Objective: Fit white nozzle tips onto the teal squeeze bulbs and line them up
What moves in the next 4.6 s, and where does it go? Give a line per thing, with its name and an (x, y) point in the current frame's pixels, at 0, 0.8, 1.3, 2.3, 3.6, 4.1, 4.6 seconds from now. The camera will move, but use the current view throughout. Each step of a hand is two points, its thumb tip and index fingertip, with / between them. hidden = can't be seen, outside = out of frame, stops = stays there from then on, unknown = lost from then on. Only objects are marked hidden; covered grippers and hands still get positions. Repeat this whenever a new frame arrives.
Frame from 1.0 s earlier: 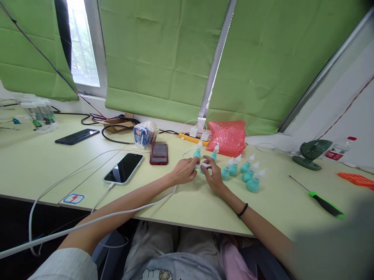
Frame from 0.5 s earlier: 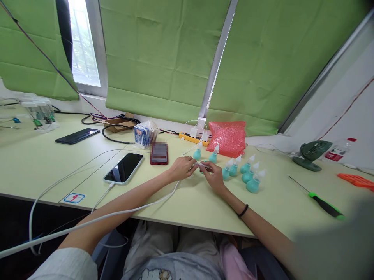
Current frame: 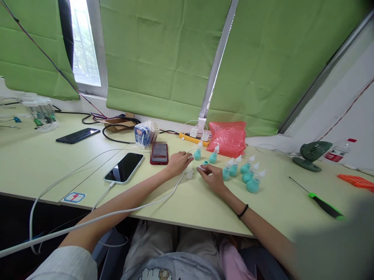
white nozzle tip: (203, 168) (203, 166) (205, 171) (215, 165) (204, 167) (203, 169) (200, 169)
left hand: (194, 159)/(191, 158) (203, 170)/(204, 165) (203, 172)/(204, 167) (208, 174)/(208, 171) (194, 162)/(198, 156) (202, 171)/(203, 166) (200, 167)/(202, 166)
right hand: (200, 170)/(200, 170) (204, 165)/(202, 168) (206, 164)/(206, 173) (212, 162)/(216, 170) (204, 162)/(205, 171) (203, 164)/(203, 171) (203, 164)/(201, 171)

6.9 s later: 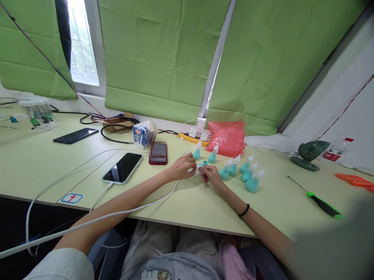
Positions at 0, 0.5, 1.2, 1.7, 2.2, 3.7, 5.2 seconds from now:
teal squeeze bulb: (191, 169) hidden hidden (190, 163) hidden (190, 163) (190, 158)
white nozzle tip: (199, 171) (201, 167) (201, 170) (201, 168) (201, 169) (207, 166) (209, 165)
left hand: (195, 169)/(195, 171) (199, 167)/(201, 164) (199, 167)/(198, 168) (198, 165)/(199, 166) (197, 166)/(197, 168) (193, 162)/(193, 165) (191, 165)/(194, 165)
right hand: (199, 168)/(202, 175) (202, 164)/(202, 171) (202, 165)/(202, 172) (202, 164)/(202, 171) (202, 165)/(203, 172) (206, 161)/(208, 169) (204, 166)/(206, 166)

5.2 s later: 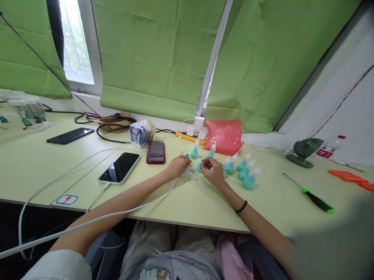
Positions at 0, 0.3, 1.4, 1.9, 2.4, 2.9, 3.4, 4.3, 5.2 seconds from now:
teal squeeze bulb: (199, 166) (199, 166) (203, 162) (203, 169) (210, 165) stops
teal squeeze bulb: (224, 171) (224, 171) (224, 171) (224, 171) (224, 171) (224, 171) (228, 175) (196, 173) (199, 173)
white nozzle tip: (226, 160) (226, 160) hidden hidden hidden hidden hidden hidden (189, 160)
left hand: (189, 164)/(192, 164) (189, 164)/(192, 164) (195, 164)/(194, 161) (199, 169)/(197, 167) (192, 163)/(194, 159) (191, 164)/(193, 160) (192, 164)/(193, 161) (197, 162)/(188, 171) (191, 151)/(189, 164)
right hand: (202, 165)/(203, 165) (206, 162)/(206, 155) (201, 165)/(202, 160) (200, 173)/(197, 167) (208, 161)/(208, 160) (228, 155)/(229, 153) (224, 169)/(224, 167) (192, 181)/(187, 182) (194, 173)/(195, 167)

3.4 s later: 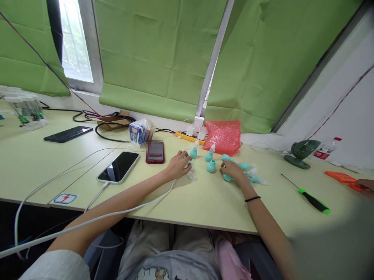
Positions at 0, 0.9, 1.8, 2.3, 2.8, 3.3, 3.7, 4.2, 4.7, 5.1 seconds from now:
teal squeeze bulb: (227, 176) (196, 173) (199, 173) (202, 169) (199, 171) stops
white nozzle tip: hidden hidden (188, 160) (193, 165) (191, 167) (194, 166) hidden hidden hidden hidden
left hand: (191, 164)/(192, 161) (197, 162)/(188, 171) (191, 151)/(189, 164) (188, 164)/(190, 162) (195, 168)/(197, 166) (194, 167)/(196, 167) (194, 167)/(193, 168) (192, 165)/(192, 167) (193, 166)/(192, 167) (193, 167)/(190, 169)
right hand: (224, 170)/(223, 167) (191, 181)/(186, 182) (193, 173)/(195, 167) (197, 168)/(196, 161) (195, 171)/(195, 167) (197, 169)/(197, 167) (197, 170)/(197, 169) stops

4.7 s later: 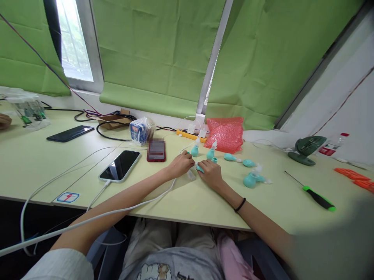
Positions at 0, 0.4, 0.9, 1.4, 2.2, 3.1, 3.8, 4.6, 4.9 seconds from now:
white nozzle tip: hidden hidden hidden (198, 163) (193, 169) hidden hidden hidden hidden
left hand: (194, 164)/(193, 165) (194, 165)/(191, 167) (193, 159)/(193, 161) (189, 161)/(188, 164) (197, 160)/(187, 170) (194, 160)/(191, 158) (196, 164)/(195, 160) (198, 178)/(205, 166) (199, 179)/(205, 166)
right hand: (200, 168)/(199, 167) (200, 168)/(199, 168) (196, 166)/(199, 165) (199, 164)/(202, 162) (190, 175)/(191, 174) (199, 164)/(200, 158) (214, 154)/(213, 151) (238, 169)/(241, 163) (246, 185)/(249, 179)

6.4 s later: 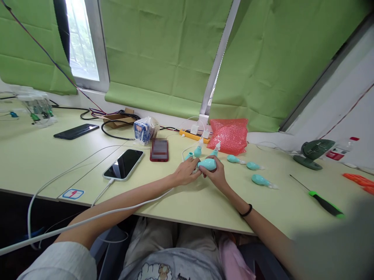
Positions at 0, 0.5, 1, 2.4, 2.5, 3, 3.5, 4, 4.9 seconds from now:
teal squeeze bulb: (206, 170) (206, 170) (206, 170) (206, 170) (206, 170) (198, 163) (200, 171) stops
white nozzle tip: (198, 165) (197, 169) (196, 172) (195, 158) (195, 158) (198, 158) (202, 163) stops
left hand: (201, 170)/(200, 168) (200, 173)/(198, 172) (201, 176)/(199, 176) (196, 160)/(197, 155) (197, 160)/(198, 155) (196, 162)/(199, 155) (200, 167)/(205, 158) (200, 163)/(202, 158) (200, 165)/(202, 160)
right hand: (200, 169)/(207, 162) (201, 169)/(202, 169) (202, 168)/(202, 169) (205, 164)/(206, 154) (205, 164)/(208, 152) (202, 166)/(201, 164) (201, 165)/(201, 164) (204, 165)/(205, 159) (204, 165)/(202, 161)

